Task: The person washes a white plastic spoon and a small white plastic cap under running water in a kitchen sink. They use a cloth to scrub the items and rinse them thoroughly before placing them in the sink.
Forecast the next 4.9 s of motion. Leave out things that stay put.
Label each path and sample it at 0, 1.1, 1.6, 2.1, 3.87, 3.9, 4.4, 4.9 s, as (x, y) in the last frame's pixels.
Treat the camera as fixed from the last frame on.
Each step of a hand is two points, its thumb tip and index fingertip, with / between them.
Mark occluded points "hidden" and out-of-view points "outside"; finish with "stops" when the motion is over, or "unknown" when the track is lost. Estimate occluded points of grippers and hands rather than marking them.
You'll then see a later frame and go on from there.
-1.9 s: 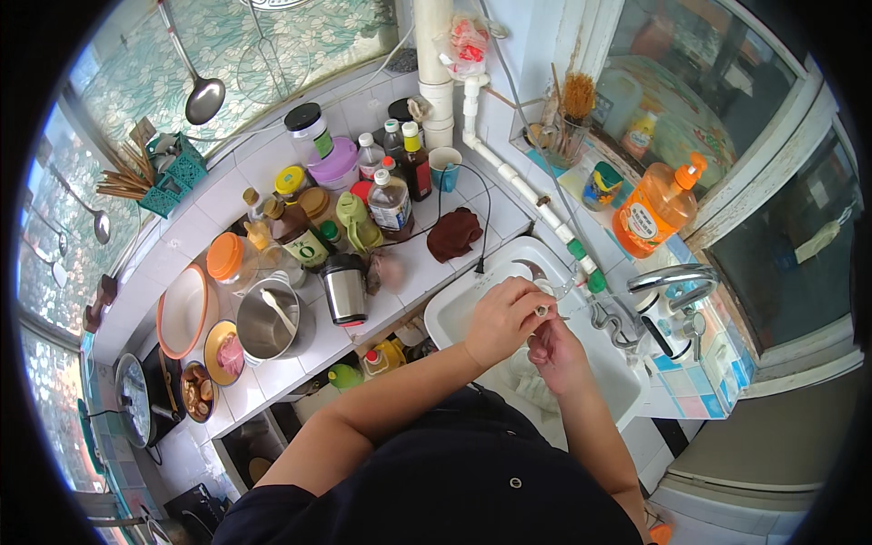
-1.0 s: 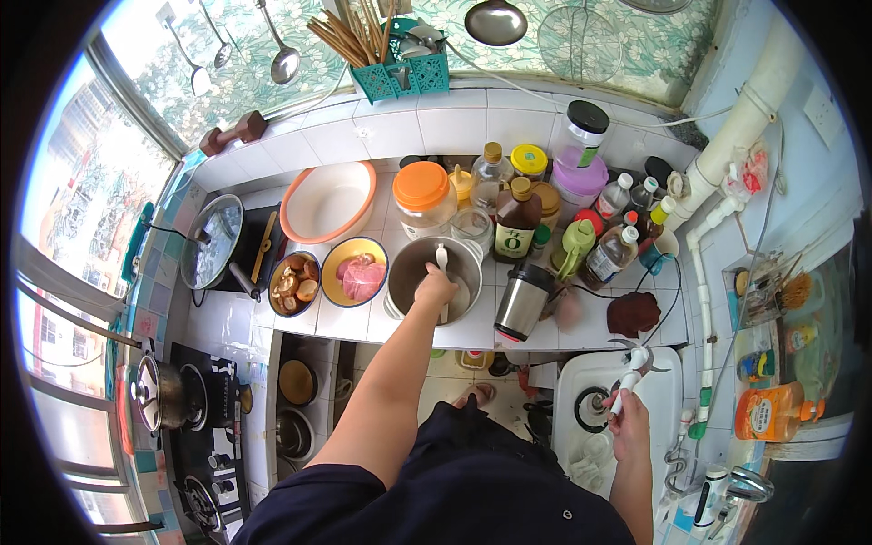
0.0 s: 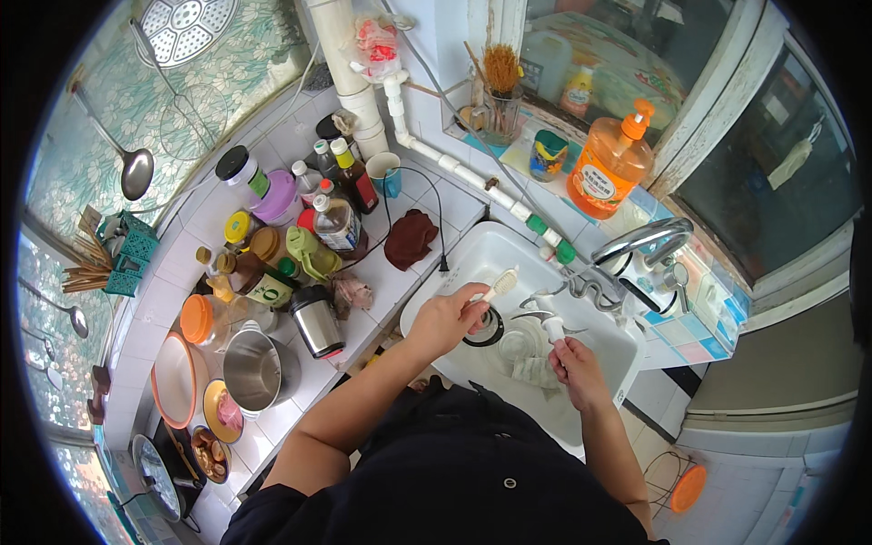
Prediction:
white plastic cleaning brush: (493, 293) (554, 301) (551, 290) (556, 295) (537, 295) (537, 295) (539, 297) (533, 290)
chopper blade with white shaft: (552, 324) (573, 312) (554, 307) (536, 288) (551, 298) (551, 298) (556, 301) (541, 300)
left hand: (483, 305)/(485, 294) (523, 317)/(554, 298) (520, 312)/(548, 288) (527, 316)/(550, 290) (505, 319)/(530, 291) (506, 321)/(532, 291) (519, 323)/(535, 299) (504, 317)/(526, 293)
right hand: (558, 341)/(550, 346) (578, 322)/(564, 330) (565, 313)/(547, 321) (540, 316)/(533, 332) (566, 313)/(547, 320) (566, 314)/(547, 321) (569, 310)/(550, 318) (551, 307)/(538, 318)

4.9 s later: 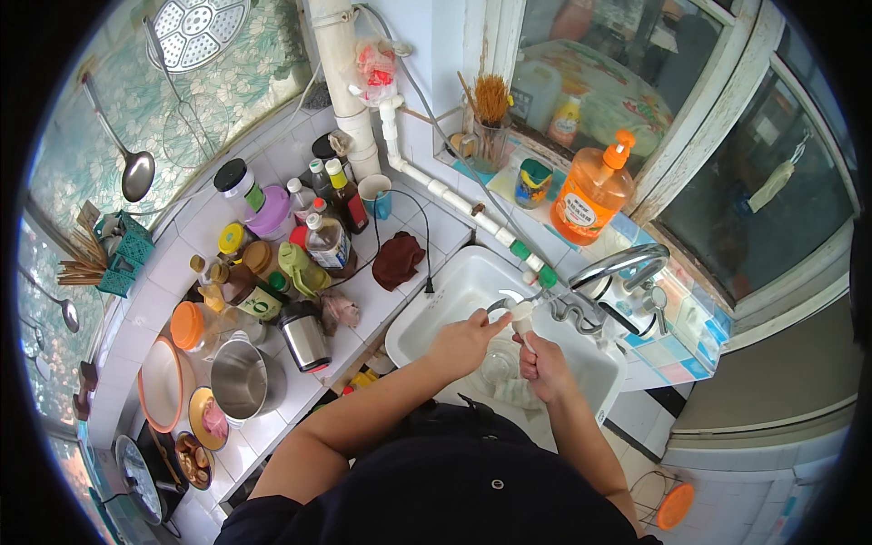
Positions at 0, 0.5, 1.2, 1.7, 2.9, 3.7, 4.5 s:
white plastic cleaning brush: (514, 313) (520, 309) (516, 293) (512, 310) (520, 314) (502, 295) (516, 304)
chopper blade with white shaft: (522, 323) (536, 318) (541, 306) (539, 315) (548, 319) (553, 316) (531, 318)
left hand: (485, 339)/(507, 316) (491, 342)/(513, 314) (483, 322)/(509, 294) (483, 338)/(504, 314) (488, 339)/(513, 313) (475, 326)/(497, 294) (489, 336)/(508, 305)
right hand: (531, 330)/(518, 340) (538, 334)/(540, 328) (546, 332)/(554, 315) (550, 331)/(542, 328) (551, 347)/(559, 331) (562, 348)/(568, 329) (549, 357)/(547, 326)

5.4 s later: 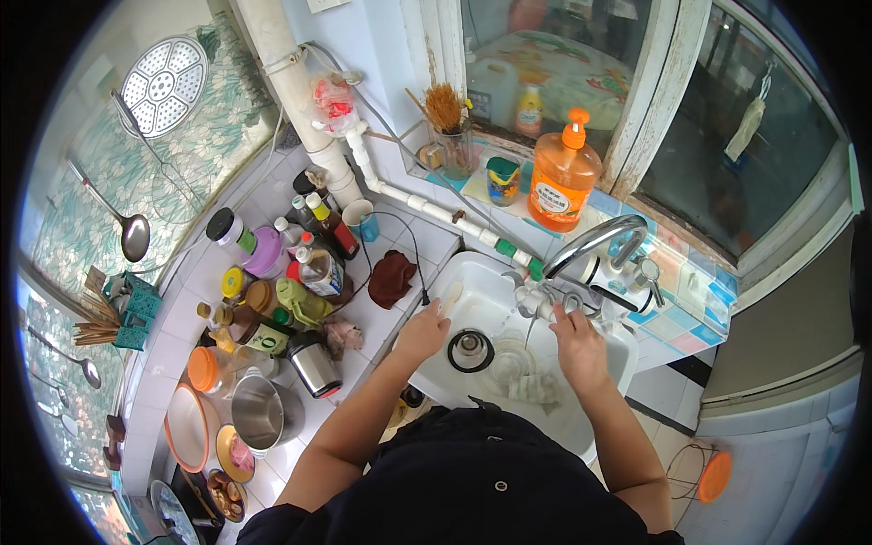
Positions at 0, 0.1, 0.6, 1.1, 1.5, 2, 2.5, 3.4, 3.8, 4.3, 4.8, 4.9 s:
white plastic cleaning brush: (448, 301) (450, 285) (505, 286) (505, 285) (485, 275) (491, 319) (501, 311) (508, 304) (501, 317) stops
chopper blade with white shaft: (537, 304) (534, 304) (532, 320) (533, 331) (527, 326) (526, 320) (524, 322) (526, 324) (527, 326) (524, 324) (518, 327) (517, 328)
left hand: (443, 320)/(437, 298) (454, 306)/(445, 299) (512, 316)/(502, 313) (508, 316)/(499, 315) (488, 301)/(478, 290) (475, 339)/(473, 343) (487, 327)/(479, 333) (494, 323)/(493, 332) (485, 335)/(477, 340) stops
right hand: (560, 331)/(556, 308) (557, 332)/(553, 310) (566, 352)/(556, 324) (551, 339)/(541, 344) (538, 334)/(531, 351) (532, 329)/(529, 344) (522, 339)/(521, 350) (523, 345)/(523, 354) (521, 343)/(519, 351) stops

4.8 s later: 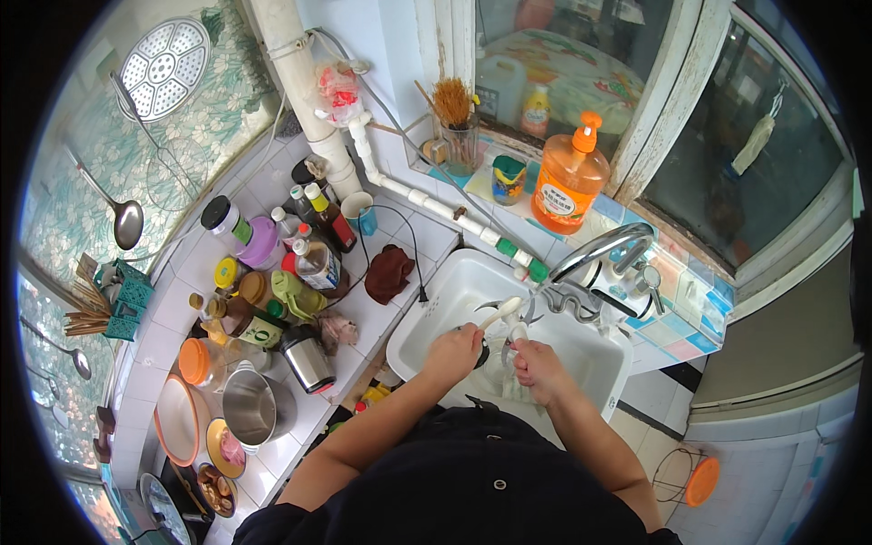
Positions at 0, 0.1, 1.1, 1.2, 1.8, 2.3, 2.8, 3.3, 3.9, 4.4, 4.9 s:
white plastic cleaning brush: (496, 315) (499, 314) (491, 330) (492, 331) (509, 327) (501, 329) (460, 342) (485, 343) (488, 336) (463, 345) (379, 320)
chopper blade with white shaft: (518, 328) (517, 329) (523, 318) (520, 320) (517, 328) (533, 324) (520, 341) (512, 345) (542, 346) (515, 344) (503, 345)
left hand: (481, 334)/(470, 338) (484, 332)/(473, 336) (473, 344)/(470, 358) (474, 346)/(473, 362) (488, 340)/(477, 344) (479, 342)/(468, 345) (442, 358)/(436, 361) (468, 353)/(458, 357) (464, 354)/(456, 360) (438, 358)/(434, 353) (378, 339)/(375, 324)
right hand: (518, 341)/(513, 350) (520, 341)/(515, 349) (523, 334)/(521, 343) (520, 341)/(523, 346) (516, 344)/(529, 342) (533, 342)/(546, 341) (540, 361)/(538, 357) (529, 370)/(527, 362) (558, 371)/(557, 356) (535, 364)/(533, 347) (509, 360)/(518, 350)

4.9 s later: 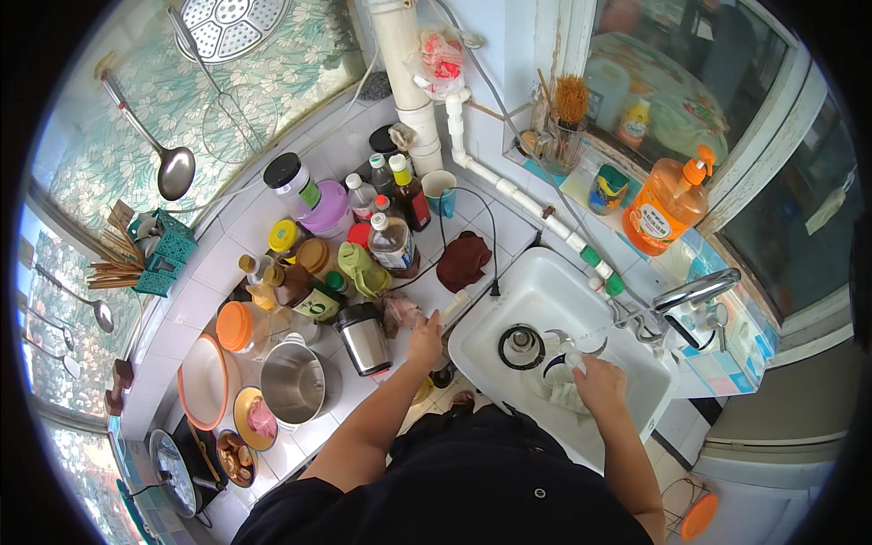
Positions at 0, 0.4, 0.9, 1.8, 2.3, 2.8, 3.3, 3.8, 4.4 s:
white plastic cleaning brush: (451, 311) (453, 291) (465, 303) stops
chopper blade with white shaft: (572, 354) (573, 362) (570, 346) (560, 337) (583, 352) (589, 358) (586, 362) (592, 354) (579, 347)
clear plastic blade guard: hidden hidden hidden hidden (631, 348) (626, 349) (623, 353) (612, 364) (605, 359)
left hand: (439, 327)/(437, 311) (441, 309)/(440, 292) (455, 314)/(456, 293) (558, 349)/(559, 335) (576, 359)/(590, 339) (577, 362)/(594, 342) (576, 373)/(583, 354) (586, 367)/(588, 346) (586, 350)/(576, 338)
right hand: (576, 371)/(585, 362) (575, 373)/(584, 364) (580, 358)/(576, 361) (631, 364)/(628, 348) (630, 352)/(631, 337) (622, 355)/(625, 335) (617, 361)/(619, 342) (620, 359)/(613, 351) (623, 351)/(609, 358)

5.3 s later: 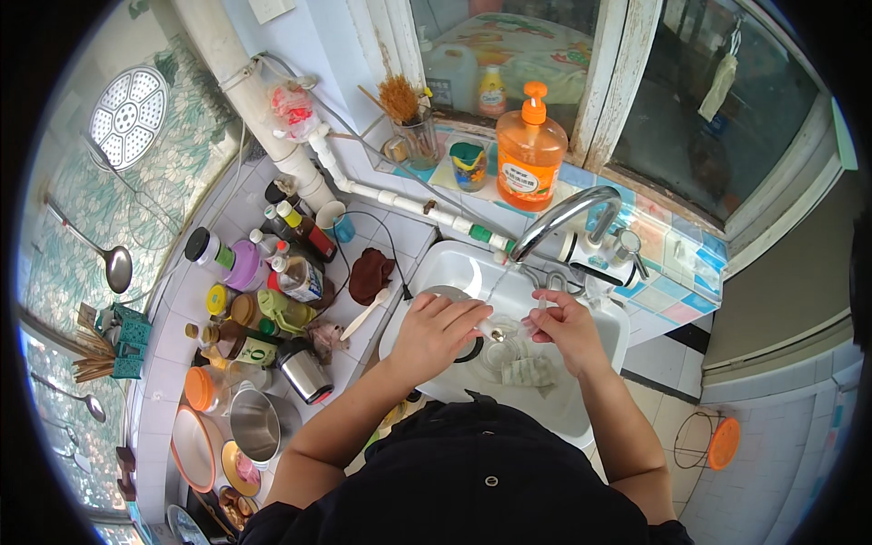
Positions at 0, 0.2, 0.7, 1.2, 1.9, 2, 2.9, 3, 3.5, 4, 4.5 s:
chopper blade with white shaft: (488, 331) (483, 332) (479, 346) (482, 350) (483, 329) (482, 328) (491, 332) (490, 332) (483, 323) (465, 321) (480, 336)
clear plastic blade guard: (533, 312) (535, 314) (539, 316) (540, 317) (549, 309) (551, 307) (551, 321) (552, 319) (545, 321) (547, 317) (532, 319)
left hand: (476, 333)/(486, 308) (470, 339)/(481, 312) (469, 346)/(481, 324) (471, 354)/(478, 331) (473, 336)/(482, 314) (473, 335)/(483, 314) (471, 334)/(488, 311) (475, 337)/(487, 313) (484, 336)/(482, 316) (460, 330)/(469, 316) (467, 342)/(484, 329)
right hand: (535, 311)/(533, 297) (537, 313)/(537, 298) (537, 319)/(539, 300) (536, 321)/(534, 302) (563, 304)/(556, 302) (563, 306)/(555, 303) (544, 330)/(544, 306) (545, 329)/(544, 306) (551, 313)/(548, 307) (555, 309)/(547, 313) (544, 303)/(537, 306)

